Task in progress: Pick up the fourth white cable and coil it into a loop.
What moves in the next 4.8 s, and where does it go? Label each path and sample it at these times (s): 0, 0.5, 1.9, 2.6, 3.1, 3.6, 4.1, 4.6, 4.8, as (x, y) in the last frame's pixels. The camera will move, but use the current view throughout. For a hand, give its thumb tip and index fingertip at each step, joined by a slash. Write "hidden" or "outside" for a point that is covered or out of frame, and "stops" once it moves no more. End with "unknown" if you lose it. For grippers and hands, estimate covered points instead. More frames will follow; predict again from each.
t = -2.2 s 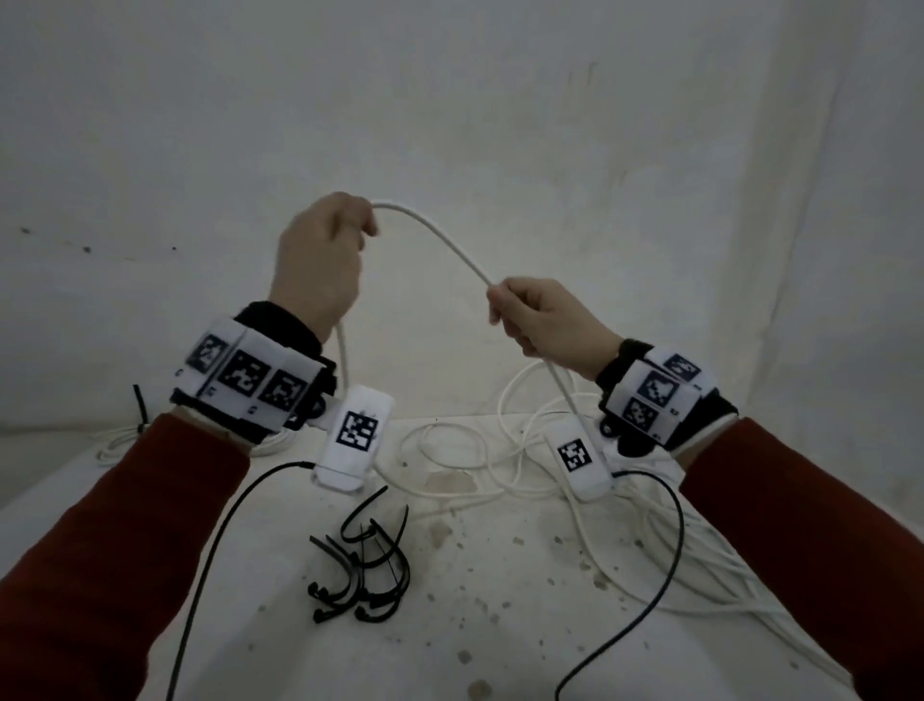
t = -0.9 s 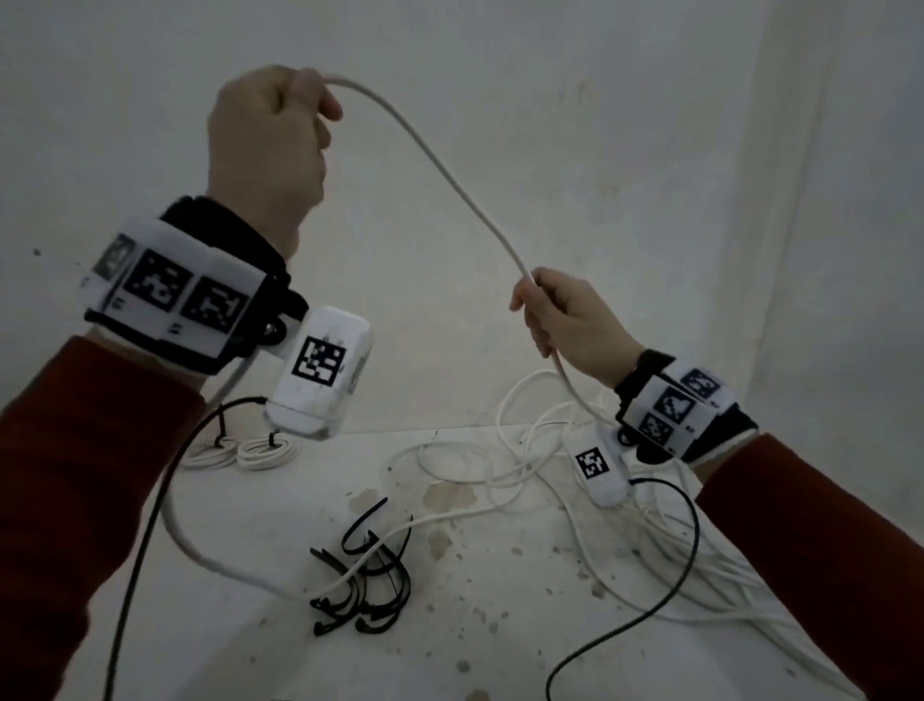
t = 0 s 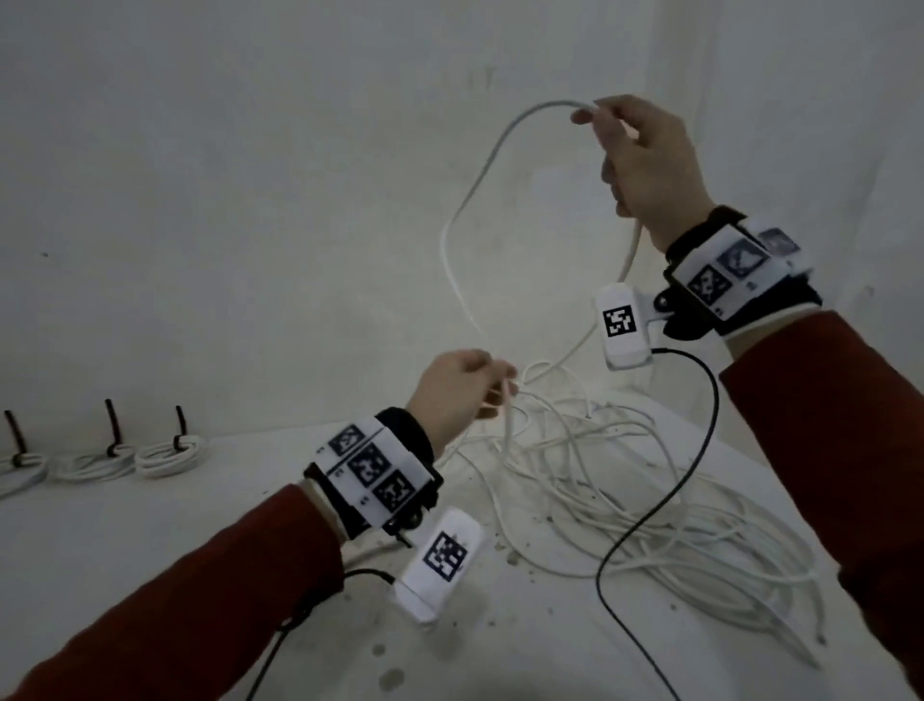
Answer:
white cable: (469, 195) (423, 242) (451, 300) (402, 390) (387, 386) (388, 392) (463, 299) (474, 280) (447, 300)
left hand: (499, 356)/(513, 383) (424, 253)/(427, 274) (397, 431)/(409, 429) (327, 408)/(314, 420) (377, 462)/(372, 459) (375, 370)/(362, 381) (364, 322)/(371, 369) (400, 426)/(410, 435) (420, 450)/(411, 445)
right hand: (600, 109)/(580, 126) (445, 230)/(445, 246) (408, 348)/(388, 356) (423, 323)/(417, 350) (378, 399)/(374, 405) (405, 351)/(430, 404) (497, 278)/(529, 315) (546, 212)/(521, 226) (444, 251)/(427, 273)

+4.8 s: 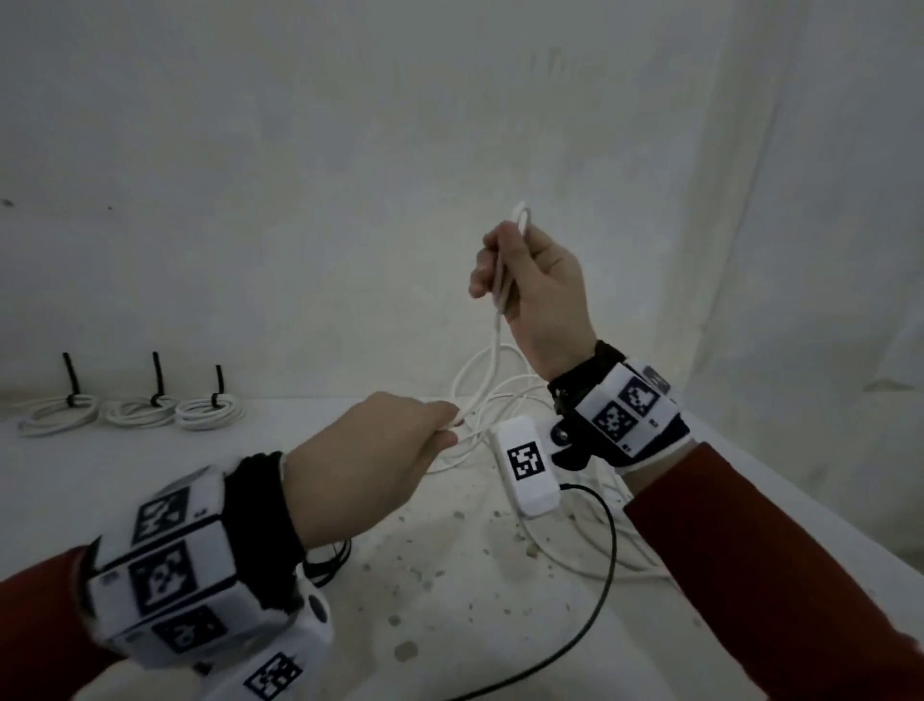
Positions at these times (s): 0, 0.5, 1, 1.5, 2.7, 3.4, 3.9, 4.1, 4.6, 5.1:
white cable: (502, 282) (452, 369) (485, 319) (608, 218) (637, 260) (539, 343) (534, 339) (521, 352) (606, 285) (590, 222)
left hand: (464, 429)/(449, 425) (413, 350)/(419, 335) (406, 309)/(413, 355) (399, 336)/(393, 347) (499, 313)/(504, 287) (483, 370)/(502, 359) (497, 291)/(519, 333) (493, 291)/(502, 336) (500, 322)/(497, 353) (526, 401)/(529, 395)
right hand: (502, 232)/(483, 253) (442, 323)/(467, 401) (518, 263)/(544, 316) (670, 193)/(655, 211) (705, 237)/(689, 265) (529, 337)/(540, 386) (575, 268)/(564, 345) (563, 282)/(528, 346) (659, 249)/(653, 270) (572, 235)/(555, 238)

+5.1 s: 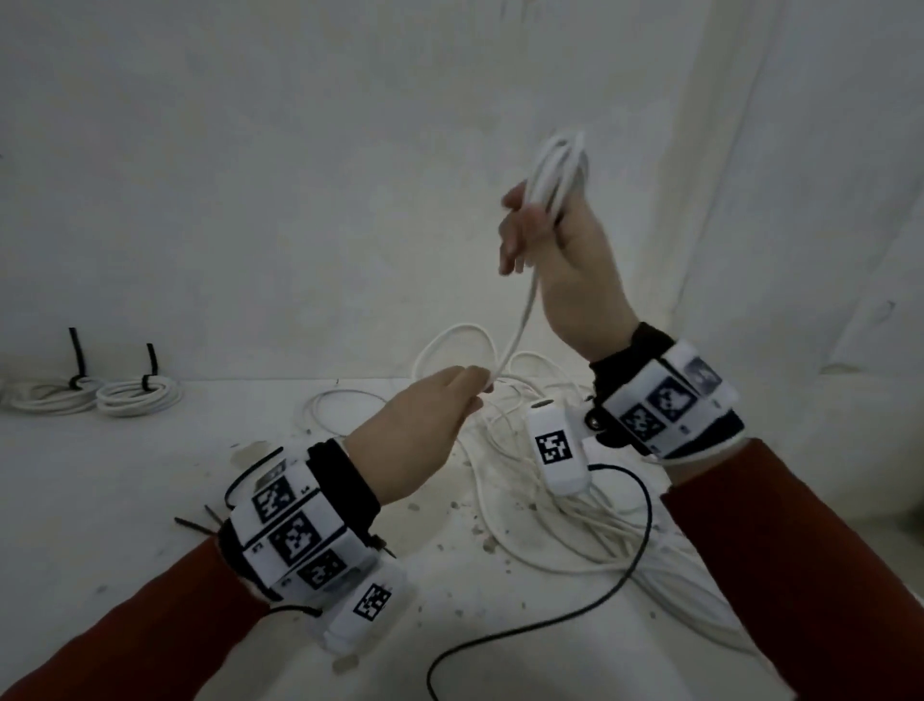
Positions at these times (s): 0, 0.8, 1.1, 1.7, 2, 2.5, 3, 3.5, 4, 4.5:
white cable: (556, 188) (475, 333) (437, 339) (466, 295) (459, 287) (599, 166) (474, 371) (484, 308) (483, 286) (342, 387)
left hand: (482, 391)/(487, 383) (423, 265)/(456, 324) (380, 257)/(402, 320) (383, 245)/(427, 292) (372, 243)/(431, 314) (443, 386)/(444, 407) (409, 343)/(402, 348) (378, 334)/(382, 338) (293, 402)/(309, 395) (255, 337)/(275, 320)
right hand: (536, 202)/(516, 206) (513, 243)/(515, 333) (440, 287)/(431, 368) (503, 231)/(497, 284) (513, 220)/(500, 272) (557, 172)/(553, 188) (475, 345)/(493, 421) (555, 260)/(514, 327) (464, 261)/(458, 261) (346, 291)/(353, 415)

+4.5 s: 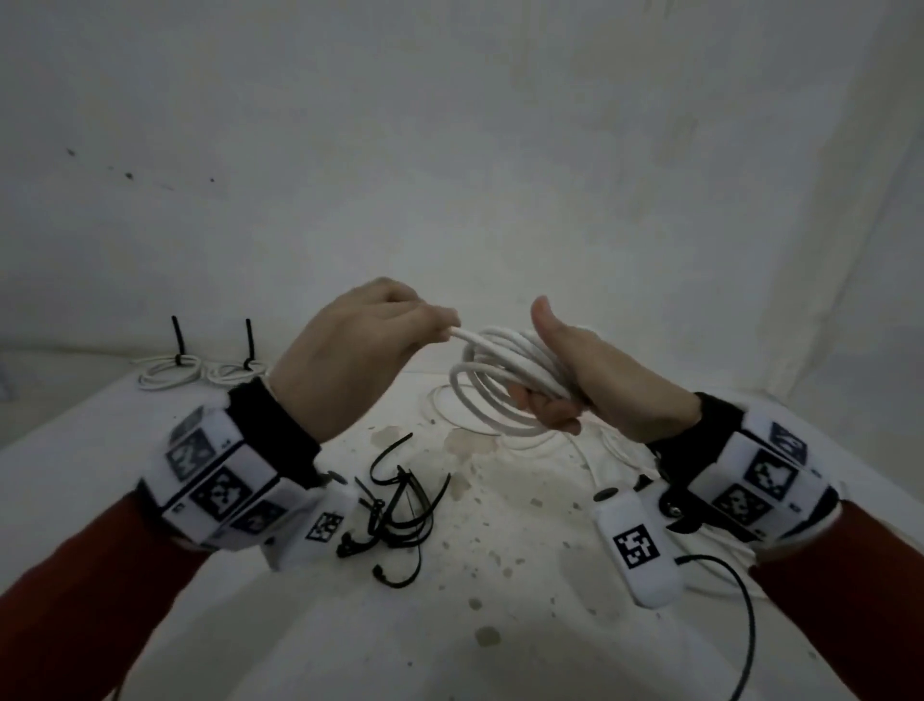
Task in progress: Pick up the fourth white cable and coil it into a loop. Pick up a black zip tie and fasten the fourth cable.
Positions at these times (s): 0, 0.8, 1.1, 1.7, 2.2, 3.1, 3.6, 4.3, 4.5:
white cable: (513, 380) (472, 375) (458, 371) (465, 385) (469, 409) (443, 417) (384, 455) (328, 443) (326, 436)
black zip tie: (409, 577) (409, 577) (409, 577) (409, 577) (409, 577) (409, 577) (409, 577) (379, 524) (406, 447)
left hand: (442, 331)/(451, 317) (467, 282)/(462, 346) (406, 257)/(438, 356) (397, 293)/(449, 367) (476, 330)/(472, 375) (439, 342)/(450, 392) (376, 395)/(380, 435) (316, 383)/(319, 416) (314, 368)/(317, 404)
right hand: (529, 292)/(519, 407) (502, 287)/(489, 369) (471, 327)/(462, 352) (476, 323)/(473, 343) (483, 358)/(480, 381) (456, 346)/(455, 373) (411, 389)/(415, 421) (387, 541)/(388, 526) (431, 464)/(432, 451)

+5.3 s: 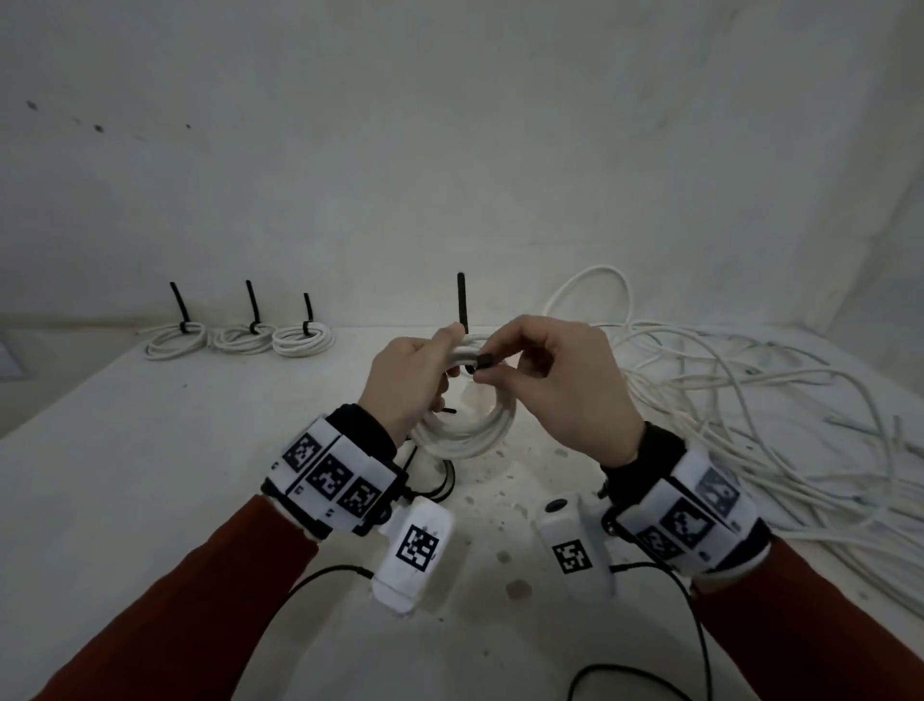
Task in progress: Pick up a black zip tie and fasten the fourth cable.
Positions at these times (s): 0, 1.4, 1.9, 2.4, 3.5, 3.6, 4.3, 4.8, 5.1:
white cable: (465, 397) (472, 344) (464, 342) (460, 354) (426, 330) (430, 330) (414, 335) (415, 362) (396, 345)
black zip tie: (465, 321) (473, 321) (485, 327) (477, 335) (454, 312) (461, 316) (452, 327) (433, 321) (408, 291)
left hand: (458, 320)/(460, 371) (470, 313)/(459, 367) (480, 320)/(489, 386) (473, 307)/(481, 374) (457, 316)/(437, 329) (464, 322)/(441, 327) (439, 313)/(443, 333) (432, 315)/(425, 349) (401, 288)/(411, 330)
right hand: (475, 376)/(484, 363) (508, 331)/(507, 319) (501, 328)/(494, 317) (498, 324)/(489, 308) (515, 301)/(507, 325) (496, 301)/(485, 356) (452, 342)/(457, 379) (454, 333)/(450, 345) (413, 347)/(441, 304)

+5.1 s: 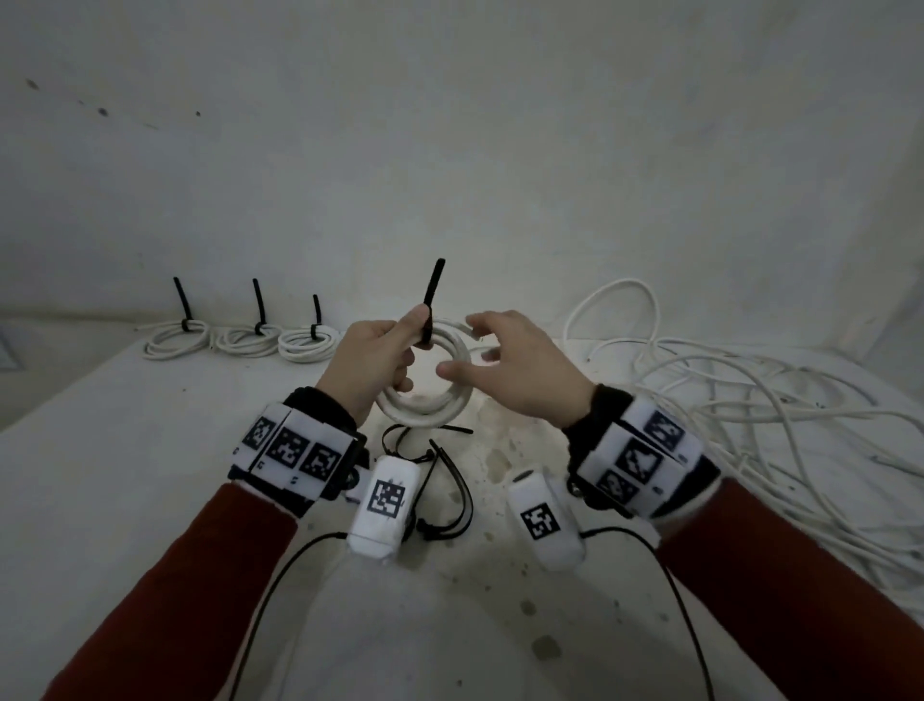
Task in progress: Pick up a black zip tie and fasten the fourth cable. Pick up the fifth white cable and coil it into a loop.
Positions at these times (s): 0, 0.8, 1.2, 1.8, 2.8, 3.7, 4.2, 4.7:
white cable: (426, 376) (379, 338) (379, 348) (382, 352) (385, 345) stops
black zip tie: (430, 304) (386, 304) (377, 319) (369, 301) hidden (371, 306) stops
white cable: hidden hidden hidden (520, 351) (597, 141) (546, 57) (455, 32) (471, 105)
left hand: (425, 302)/(433, 348) (388, 347)/(361, 336) (391, 362)/(358, 360) (410, 335)/(392, 336) (550, 147)/(544, 183) (377, 111)/(389, 97) (399, 101)/(403, 70) (316, 56)/(315, 86)
right hand: (436, 368)/(466, 319) (383, 324)/(401, 334) (391, 331)/(402, 327) (492, 337)/(501, 338) (639, 159)/(660, 199) (714, 84)/(668, 110) (518, 55)/(484, 97) (607, 179)/(636, 245)

